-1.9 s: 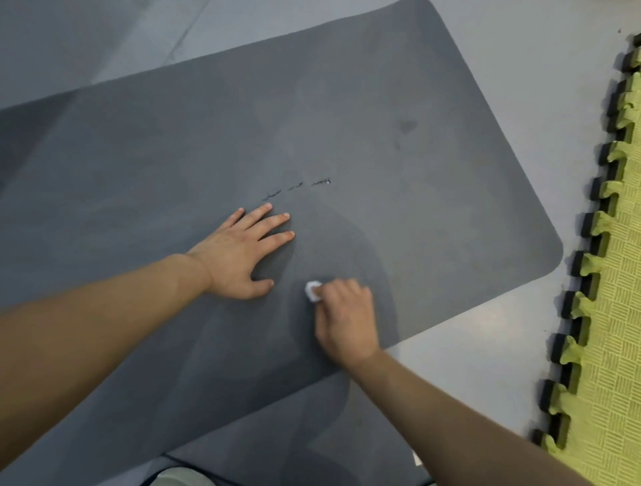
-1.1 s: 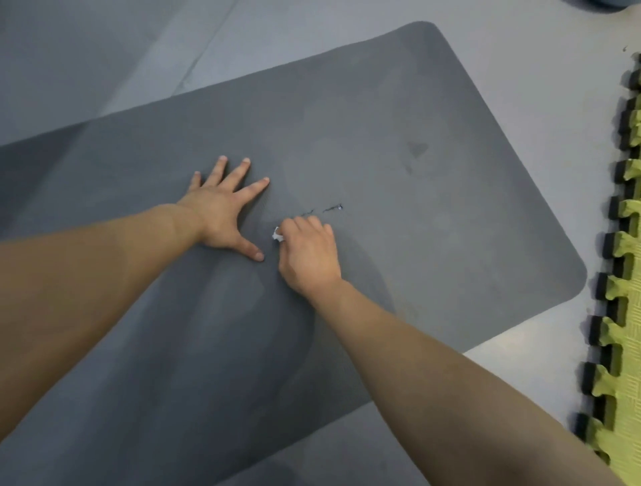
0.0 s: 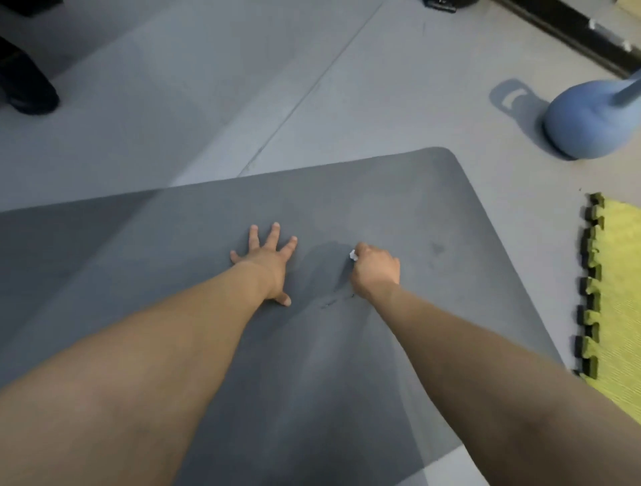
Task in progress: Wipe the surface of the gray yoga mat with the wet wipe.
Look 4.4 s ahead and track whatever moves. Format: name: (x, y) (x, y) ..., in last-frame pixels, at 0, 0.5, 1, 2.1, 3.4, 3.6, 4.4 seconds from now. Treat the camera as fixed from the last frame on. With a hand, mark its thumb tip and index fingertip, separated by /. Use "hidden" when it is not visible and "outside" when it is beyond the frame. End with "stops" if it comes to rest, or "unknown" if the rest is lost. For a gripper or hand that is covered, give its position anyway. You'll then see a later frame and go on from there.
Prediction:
white wet wipe: (354, 255) (356, 251) (366, 225) (311, 199) (311, 168) (372, 158) (396, 179)
left hand: (289, 304)/(295, 236) (289, 275)/(296, 231) (284, 261)/(286, 195) (285, 259)/(273, 183) stops
right hand: (364, 262)/(360, 255) (361, 253)/(361, 260) (376, 240)/(378, 235) (324, 208)/(322, 207) (321, 178)/(319, 173) (379, 166)/(380, 164) (399, 177)/(402, 185)

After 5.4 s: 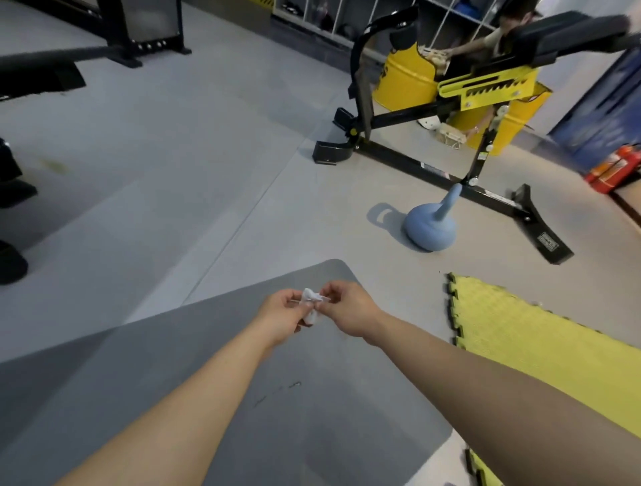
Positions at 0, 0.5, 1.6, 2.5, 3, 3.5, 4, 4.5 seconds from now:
white wet wipe: (311, 303) (323, 290) (370, 291) (362, 297) (316, 282) (303, 281) (307, 271) (319, 269)
left hand: (311, 304)/(311, 303) (322, 297)/(322, 281) (375, 299)/(361, 292) (331, 313)/(317, 300) (301, 287)/(287, 272) (298, 291)/(290, 278) (298, 292)/(289, 278) (311, 298)/(295, 280)
right hand: (315, 302)/(319, 300) (331, 291)/(327, 287) (368, 293)/(373, 297) (363, 296)/(361, 299) (322, 282)/(318, 281) (311, 286)/(311, 284) (314, 274)/(312, 275) (325, 271)/(325, 272)

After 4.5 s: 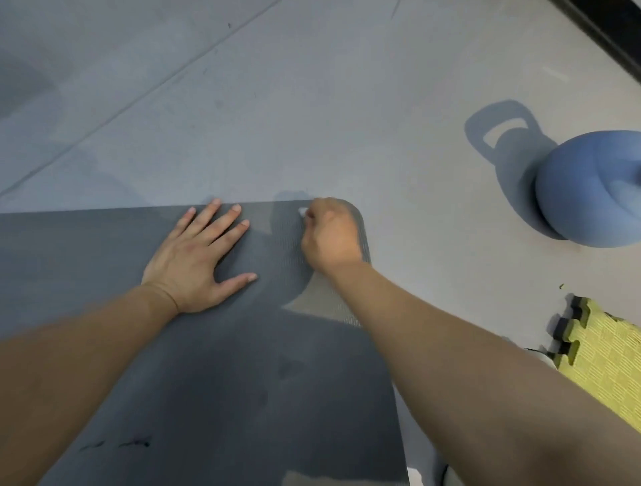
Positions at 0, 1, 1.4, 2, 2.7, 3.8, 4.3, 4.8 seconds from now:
white wet wipe: (303, 211) (302, 285) (329, 328) (339, 233) (339, 261) (370, 413) (313, 266) (303, 246)
left hand: (253, 274)/(243, 222) (288, 331)/(293, 242) (288, 331)/(285, 234) (288, 333)/(286, 236) (287, 327)/(295, 241) (300, 364)/(310, 283) (291, 377)/(278, 268) (278, 376)/(268, 268)
right hand: (313, 220)/(313, 222) (310, 280)/(315, 284) (353, 334)/(336, 327) (359, 244)/(351, 239) (358, 267)/(348, 263) (396, 417)/(382, 413) (329, 274)/(322, 271) (314, 249)/(316, 244)

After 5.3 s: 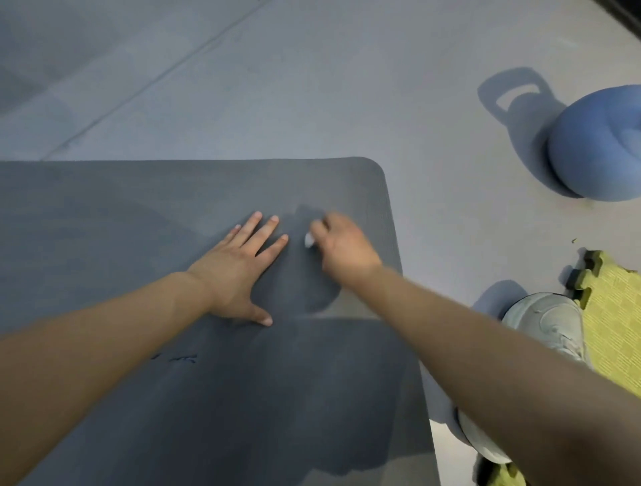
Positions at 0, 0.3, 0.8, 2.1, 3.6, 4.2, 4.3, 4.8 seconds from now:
white wet wipe: (309, 240) (299, 238) (279, 342) (281, 344) outside outside outside outside
left hand: (276, 320)/(284, 228) (276, 321)/(263, 222) (218, 345)/(275, 286) (218, 367)/(275, 286) (291, 485)/(307, 382) (291, 481)/(335, 398) outside/(333, 399) (293, 478)/(366, 431)
right hand: (323, 245)/(320, 241) (321, 258)/(312, 247) (298, 362)/(286, 351) (302, 349)/(294, 347) outside outside outside outside

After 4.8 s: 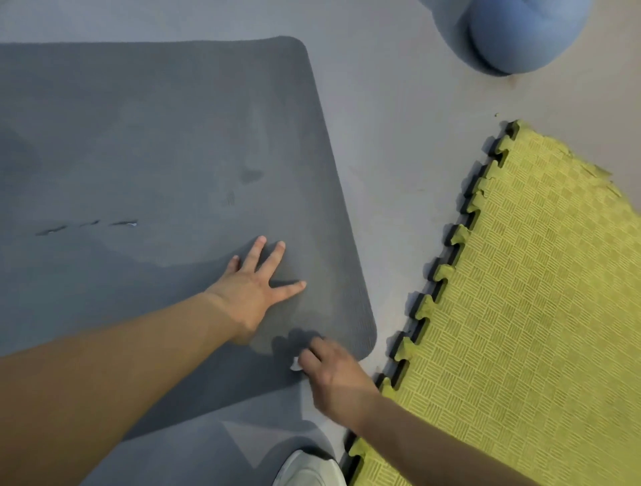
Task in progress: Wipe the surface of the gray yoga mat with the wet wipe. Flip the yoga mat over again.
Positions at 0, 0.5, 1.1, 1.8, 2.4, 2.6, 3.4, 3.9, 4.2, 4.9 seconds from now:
white wet wipe: (296, 364) (317, 357) (326, 355) (195, 249) outside outside hidden hidden hidden hidden
gray and blue yoga mat: (160, 220) (160, 220) (160, 220) (160, 220) (160, 220) (160, 220) (160, 220) (160, 220) (160, 220) outside
left hand: (241, 318)/(305, 276) (268, 340)/(307, 280) (270, 337)/(312, 294) (170, 282)/(165, 214) outside outside outside outside outside outside
right hand: (315, 376)/(305, 372) (332, 368)/(328, 365) (347, 366)/(337, 362) (213, 247)/(204, 243) outside outside outside outside outside outside

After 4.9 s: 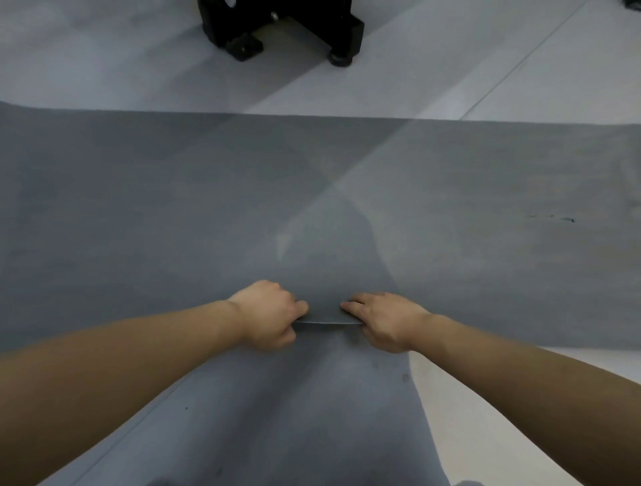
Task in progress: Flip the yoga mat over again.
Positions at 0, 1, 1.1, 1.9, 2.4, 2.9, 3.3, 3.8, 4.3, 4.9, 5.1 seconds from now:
gray and blue yoga mat: (320, 228) hidden hidden hidden outside (382, 169) (365, 228) (354, 248) stops
left hand: (293, 326)/(292, 312) (301, 35)/(278, 32) outside outside outside (348, 199)/(349, 152) (328, 268)/(340, 222) (327, 271)/(341, 225) (300, 319)/(324, 264) (288, 336)/(317, 273) (305, 343)/(330, 279)
right hand: (361, 322)/(343, 303) (449, 57)/(423, 32) outside outside (437, 3)/outside (410, 113)/(406, 85) (411, 173)/(410, 141) (379, 234)/(379, 205) (347, 284)/(359, 255) (330, 309)/(353, 269) (346, 314)/(366, 278)

